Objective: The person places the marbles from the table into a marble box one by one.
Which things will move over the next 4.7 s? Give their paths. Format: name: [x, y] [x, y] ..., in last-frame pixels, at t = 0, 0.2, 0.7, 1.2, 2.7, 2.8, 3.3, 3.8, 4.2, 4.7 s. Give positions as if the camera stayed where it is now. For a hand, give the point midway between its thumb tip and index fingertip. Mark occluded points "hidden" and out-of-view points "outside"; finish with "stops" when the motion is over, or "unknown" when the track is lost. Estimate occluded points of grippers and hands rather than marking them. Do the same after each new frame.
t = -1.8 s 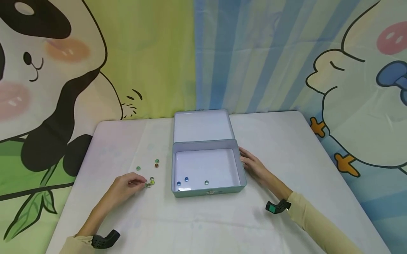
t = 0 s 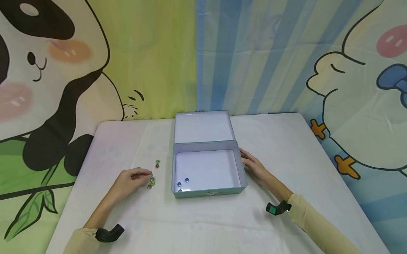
green glass marble: [151, 175] [155, 172] [170, 162] [198, 151] hidden hidden [230, 164] stops
left hand: [148, 177] [152, 174] [166, 163] [193, 153] [233, 164] [233, 164] [229, 158] [204, 151] [178, 154] [157, 155]

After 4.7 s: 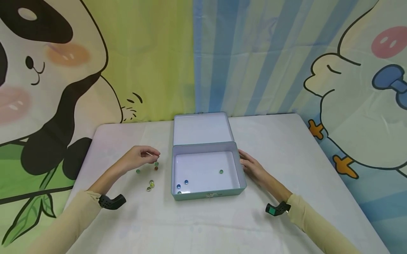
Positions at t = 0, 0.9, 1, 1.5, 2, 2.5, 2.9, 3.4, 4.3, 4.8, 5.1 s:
red-brown glass marble: [156, 168] [157, 167] [158, 167] [158, 168] [161, 163] [172, 157] [197, 154] [229, 159] [225, 165] stops
left hand: [156, 157] [155, 170] [156, 170] [156, 170] [160, 163] [170, 157] [196, 154] [228, 160] [226, 160] [198, 151] [169, 158]

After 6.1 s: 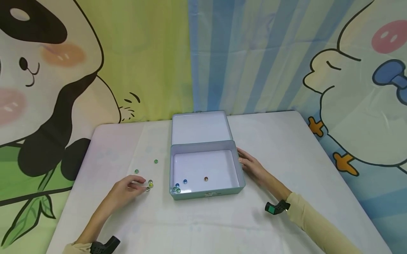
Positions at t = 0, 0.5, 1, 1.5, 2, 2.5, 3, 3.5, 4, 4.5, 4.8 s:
dark clear glass marble: [148, 189] [148, 188] [148, 187] [146, 186] [147, 183] [154, 178] [169, 172] [191, 162] [218, 158] [222, 161] [225, 163]
left hand: [143, 187] [147, 188] [145, 189] [143, 189] [145, 186] [152, 180] [166, 173] [188, 164] [216, 158] [230, 167] [230, 168]

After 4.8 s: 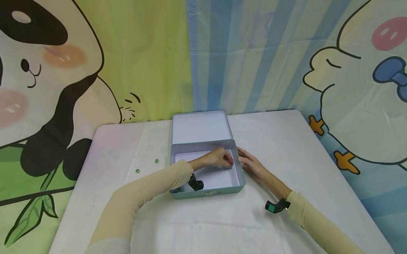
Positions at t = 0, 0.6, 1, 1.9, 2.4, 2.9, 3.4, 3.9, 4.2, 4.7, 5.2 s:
dark clear glass marble: [225, 162] [230, 165] [182, 183] stops
green glass marble: [137, 171] [137, 171] [137, 171] [137, 171] [137, 171] [139, 170] [138, 170] [149, 167] [159, 165] [187, 158] [221, 157]
left hand: [230, 167] [229, 163] [207, 151] [158, 153] [133, 167] [136, 171] [136, 171] [146, 168] [157, 165] [185, 160] [219, 158]

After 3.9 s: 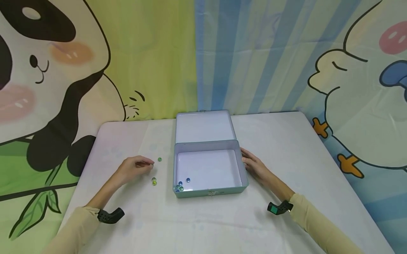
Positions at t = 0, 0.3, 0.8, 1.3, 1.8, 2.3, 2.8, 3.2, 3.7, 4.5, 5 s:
green glass marble: [153, 165] [163, 163] [191, 158] [225, 157] [226, 160] [227, 163] [229, 167] stops
left hand: [150, 167] [161, 164] [189, 159] [222, 158] [233, 169] [233, 168] [204, 150] [164, 156] [148, 176] [153, 179] [152, 176]

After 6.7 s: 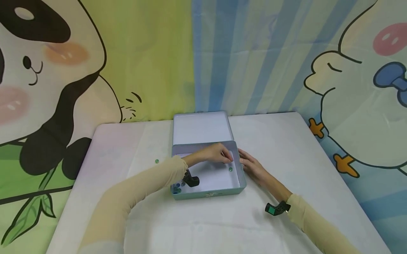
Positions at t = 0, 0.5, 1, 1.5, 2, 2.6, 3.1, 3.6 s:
clear green-swirled glass marble: [231, 161] [230, 160] [221, 164] stops
left hand: [229, 161] [229, 163] [228, 160] [203, 155] [178, 158] [153, 171] [151, 187] [152, 187]

